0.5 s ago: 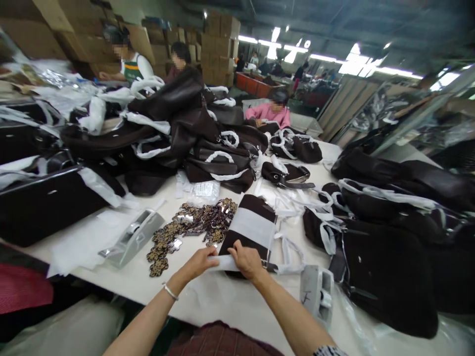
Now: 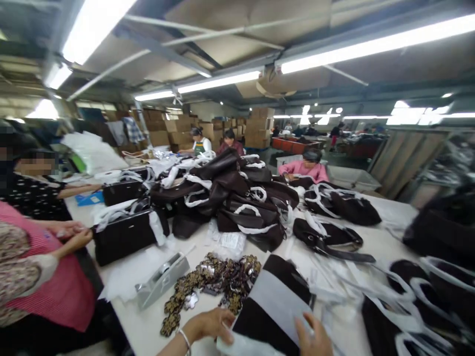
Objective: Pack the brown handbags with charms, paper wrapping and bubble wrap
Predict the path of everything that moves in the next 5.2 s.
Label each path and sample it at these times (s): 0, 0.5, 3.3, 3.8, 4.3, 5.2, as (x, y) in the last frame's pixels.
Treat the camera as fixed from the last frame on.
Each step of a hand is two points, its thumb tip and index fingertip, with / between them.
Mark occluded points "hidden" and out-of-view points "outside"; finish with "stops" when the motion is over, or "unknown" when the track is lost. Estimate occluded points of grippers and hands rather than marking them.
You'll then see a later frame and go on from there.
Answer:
brown handbag with wrapped handles and flower charm: (220, 165) (220, 165) (219, 167) (225, 172) (204, 154) (281, 266)
left hand: (228, 345)/(232, 329) (242, 351)/(254, 327) (200, 163)/(200, 161) (209, 180)/(208, 178) (199, 164)/(198, 164) (279, 311)/(278, 314)

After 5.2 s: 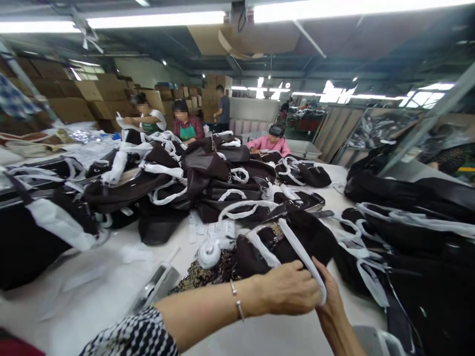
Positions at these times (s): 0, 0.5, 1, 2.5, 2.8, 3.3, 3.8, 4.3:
brown handbag with wrapped handles and flower charm: (286, 247) (350, 285) hidden (315, 319) (316, 341) (321, 343) (304, 338) (309, 336)
coiled strap wrapped in white paper: (210, 253) (210, 253) (254, 242) (320, 294) (310, 327) (302, 324) (297, 321) (303, 313)
left hand: (318, 304)/(315, 305) (254, 309)/(251, 284) (256, 246)/(254, 244) (306, 308)/(326, 303) (310, 326)/(304, 317) (276, 295)/(273, 293) (282, 331)/(272, 313) (277, 323)/(276, 328)
right hand: (310, 259)/(307, 266) (392, 293)/(380, 284) unknown

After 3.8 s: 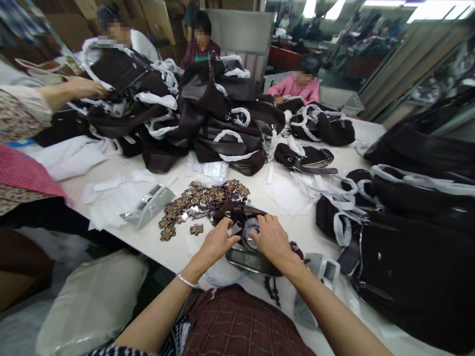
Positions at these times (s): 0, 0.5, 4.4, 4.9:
bubble wrap sheet: hidden hidden (110, 301) (175, 235)
left hand: (237, 236)/(233, 225) (231, 227)/(230, 231) (60, 307)/(66, 296) (104, 209)/(109, 211)
right hand: (252, 232)/(256, 222) (262, 224)/(259, 220) (108, 226)/(121, 217) (207, 170)/(216, 170)

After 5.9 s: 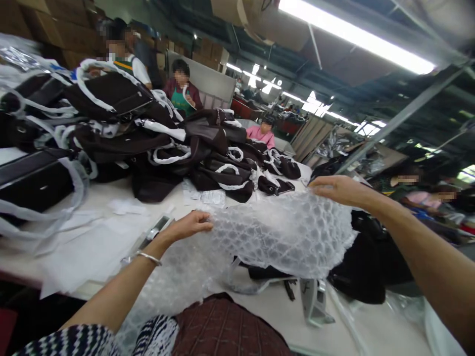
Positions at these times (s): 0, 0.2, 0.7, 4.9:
bubble wrap sheet: (267, 237) (263, 240) (249, 229) (314, 218)
left hand: (214, 227)/(209, 230) (220, 222)/(215, 225) (199, 229)/(197, 231) unknown
right hand: (311, 190)/(310, 191) (267, 205)/(262, 198) (281, 191)/(277, 193) (358, 260)/(341, 261)

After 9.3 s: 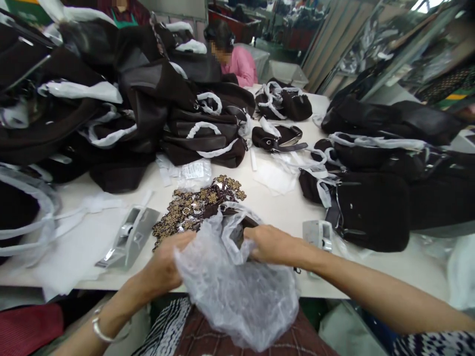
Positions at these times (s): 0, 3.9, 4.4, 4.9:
brown handbag with wrapped handles and flower charm: (241, 232) hidden (238, 214) (238, 222)

